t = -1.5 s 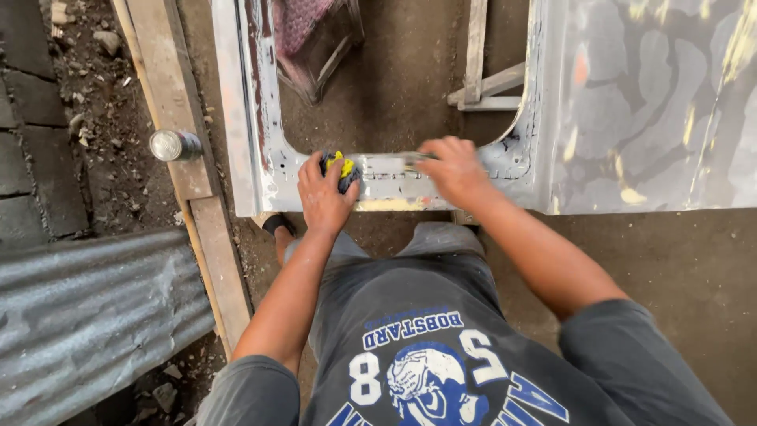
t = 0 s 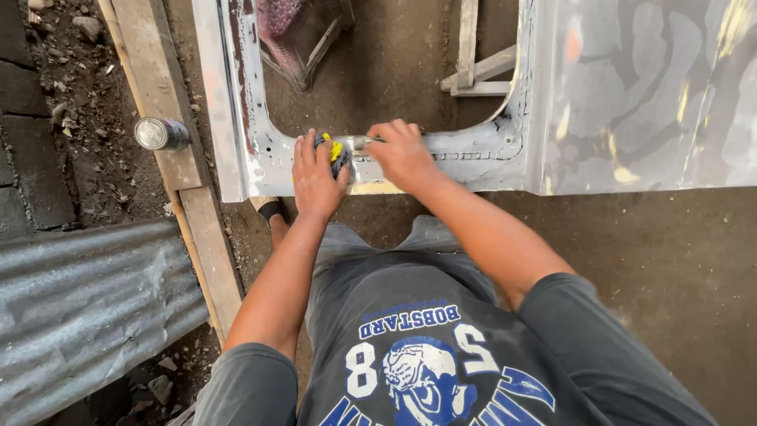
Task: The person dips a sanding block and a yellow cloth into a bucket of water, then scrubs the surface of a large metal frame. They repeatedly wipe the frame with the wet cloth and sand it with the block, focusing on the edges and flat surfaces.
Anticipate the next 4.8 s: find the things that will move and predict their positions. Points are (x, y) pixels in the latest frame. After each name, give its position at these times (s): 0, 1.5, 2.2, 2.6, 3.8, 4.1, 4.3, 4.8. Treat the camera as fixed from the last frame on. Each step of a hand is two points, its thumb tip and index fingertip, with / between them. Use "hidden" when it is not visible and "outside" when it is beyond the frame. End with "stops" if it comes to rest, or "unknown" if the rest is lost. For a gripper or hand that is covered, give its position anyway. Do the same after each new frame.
yellow and gray cloth: (332, 153) (349, 158) (395, 150) (458, 153) (313, 161) (315, 159) stops
small brush-like sanding block: (365, 144) (476, 175) (467, 173) (488, 176) (417, 170) (389, 172) (370, 173) (358, 171)
left hand: (346, 168)/(328, 142) (361, 171)/(351, 147) (402, 167)/(403, 147) (456, 170)/(459, 162) (319, 169)/(307, 157) (321, 168)/(308, 156) (321, 169)/(309, 156) (323, 172)/(313, 159)
right hand: (376, 154)/(370, 154) (488, 190)/(476, 179) (481, 188)/(475, 179) (497, 194)/(490, 185) (432, 176)/(421, 174) (407, 182)/(394, 178) (391, 183)/(374, 178) (387, 181)/(371, 177)

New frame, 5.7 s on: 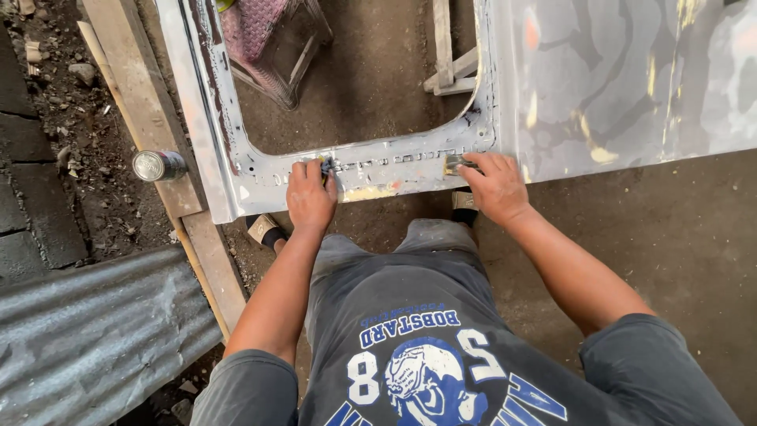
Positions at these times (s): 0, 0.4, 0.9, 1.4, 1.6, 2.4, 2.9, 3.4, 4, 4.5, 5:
small brush-like sanding block: (458, 164) (368, 180) (367, 151) (373, 153) (382, 150) (436, 140) (427, 142) (359, 155) (347, 156) (388, 149) (425, 143)
right hand: (466, 177)/(454, 169) (388, 190)/(375, 188) (387, 159)/(376, 156) (386, 163)/(376, 159) (394, 159)/(384, 158) (441, 150)/(436, 149) (444, 152)/(436, 150) (380, 166)/(367, 162) (368, 168)/(356, 164) (402, 160)/(392, 155) (431, 155)/(424, 152)

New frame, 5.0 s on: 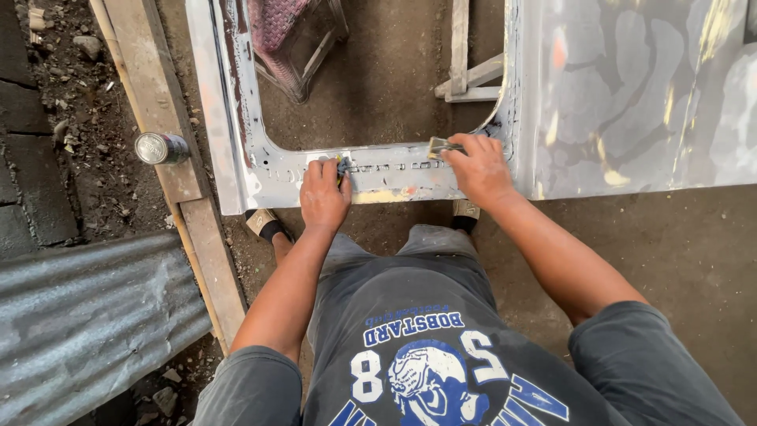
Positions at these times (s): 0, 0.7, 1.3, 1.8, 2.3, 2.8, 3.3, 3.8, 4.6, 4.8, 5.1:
small brush-like sanding block: (441, 148) (425, 148) (431, 149) (437, 147) (471, 179) (383, 180) (365, 186) (436, 181) (365, 183) (402, 180) (434, 183)
left hand: (346, 176)/(336, 161) (345, 176)/(334, 163) (345, 179)/(334, 163) (350, 179)/(340, 164) (440, 171)/(444, 164) (348, 185)/(343, 169) stops
right hand: (447, 161)/(439, 157) (439, 161)/(429, 157) (447, 164)/(438, 158) (452, 165)/(442, 158) (481, 192)/(473, 184) (410, 194)/(394, 189) (390, 198)/(374, 193) (450, 192)/(440, 186) (388, 197)/(373, 190) (424, 191)/(408, 186) (446, 194)/(439, 188)

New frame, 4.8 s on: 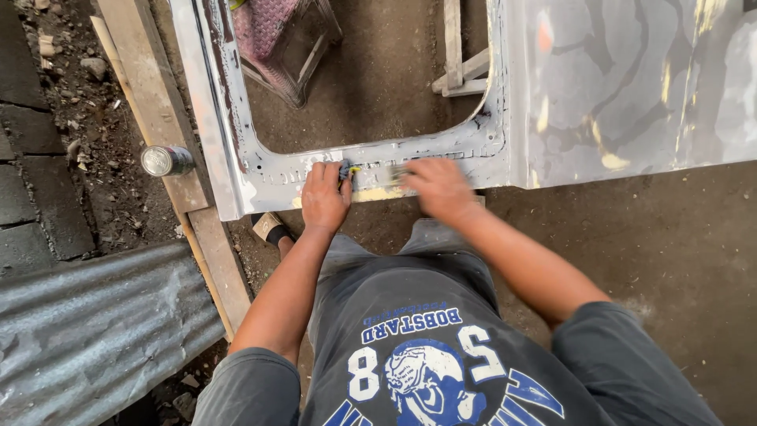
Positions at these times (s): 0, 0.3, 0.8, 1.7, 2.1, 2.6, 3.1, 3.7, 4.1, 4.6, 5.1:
small brush-like sanding block: (400, 174) (431, 175) (468, 179) (376, 187) (467, 166) (439, 168) (371, 190) (359, 194) (430, 171) (468, 166) (436, 167)
right hand: (422, 184)/(406, 179) (444, 185)/(436, 180) (478, 192)/(466, 183) (395, 200)/(381, 193) (479, 183)/(470, 171) (451, 178)/(442, 173) (388, 199)/(380, 195) (378, 206)/(368, 201) (442, 184)/(432, 177) (472, 179)/(466, 172) (441, 184)/(443, 181)

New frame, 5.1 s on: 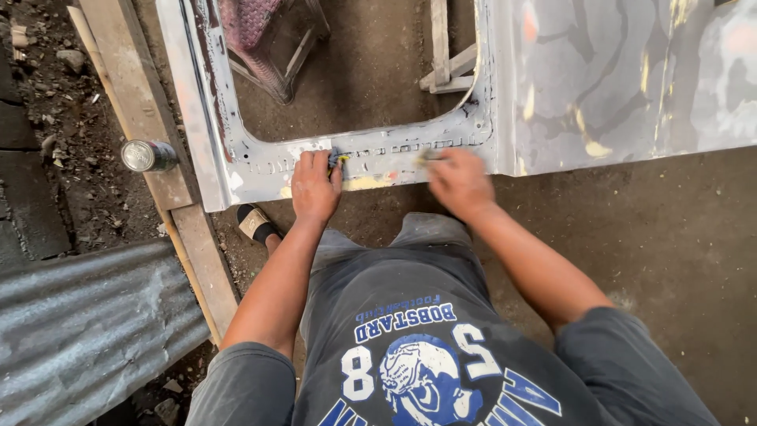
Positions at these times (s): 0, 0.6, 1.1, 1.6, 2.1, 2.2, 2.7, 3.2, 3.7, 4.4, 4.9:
yellow and gray cloth: (335, 160) (343, 162) (369, 144) (393, 127) (342, 137) (318, 146) (311, 152) (355, 153) stops
small brush-like sanding block: (428, 157) (427, 154) (492, 156) (467, 152) (471, 144) (462, 136) (444, 159) (427, 156) (383, 167) (416, 165) (366, 179)
left hand: (340, 167)/(330, 154) (349, 168)/(337, 154) (443, 168)/(447, 161) (394, 144)/(395, 128) (341, 153)/(344, 132) (322, 164)/(321, 142) (316, 168)/(307, 144) (351, 172)/(348, 145) stops
right hand: (432, 175)/(435, 171) (431, 169)/(434, 166) (489, 167)/(497, 160) (462, 162)/(470, 155) (465, 155)/(473, 145) (458, 147)/(465, 136) (459, 174)/(450, 165) (442, 170)/(431, 165) (402, 179)/(389, 169) (434, 172)/(423, 168) (387, 188)/(372, 180)

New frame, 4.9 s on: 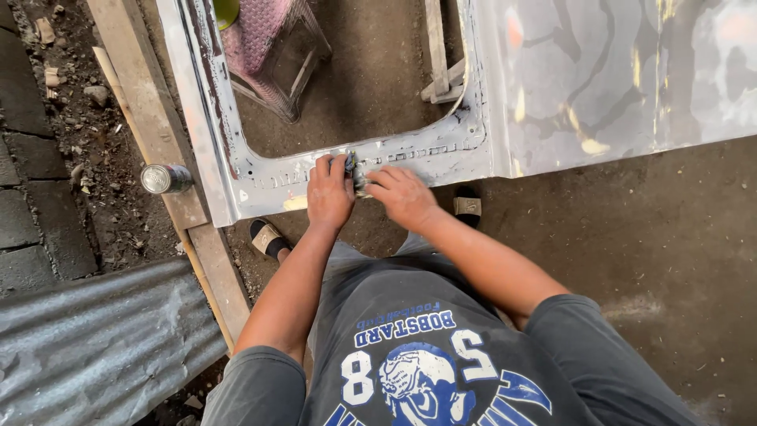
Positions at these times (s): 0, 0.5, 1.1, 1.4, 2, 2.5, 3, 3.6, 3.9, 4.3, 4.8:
yellow and gray cloth: (349, 164) (348, 162) (350, 163) (352, 162) (350, 164) (349, 167) (350, 166) (347, 167) (349, 168) (452, 121) (383, 151)
small brush-like sanding block: (364, 187) (386, 172) (424, 176) (401, 188) (388, 188) (368, 172) (426, 136) (408, 142) (404, 141) (472, 135) (450, 139)
left hand: (347, 181)/(343, 155) (347, 180)/(343, 156) (349, 182)/(345, 156) (348, 182)/(345, 158) (348, 184)/(344, 158) (346, 185)/(343, 159) (348, 185)/(344, 159) (347, 184)/(343, 159) (350, 183)/(347, 159) (448, 143)/(452, 133) (375, 153)/(377, 142)
right hand: (385, 195)/(370, 188) (407, 182)/(391, 177) (438, 187)/(428, 180) (420, 196)/(407, 190) (406, 197)/(395, 192) (395, 185)/(381, 178) (440, 147)/(428, 145) (428, 154)/(414, 148) (423, 148)/(412, 146) (483, 149)/(484, 140) (457, 155)/(455, 147)

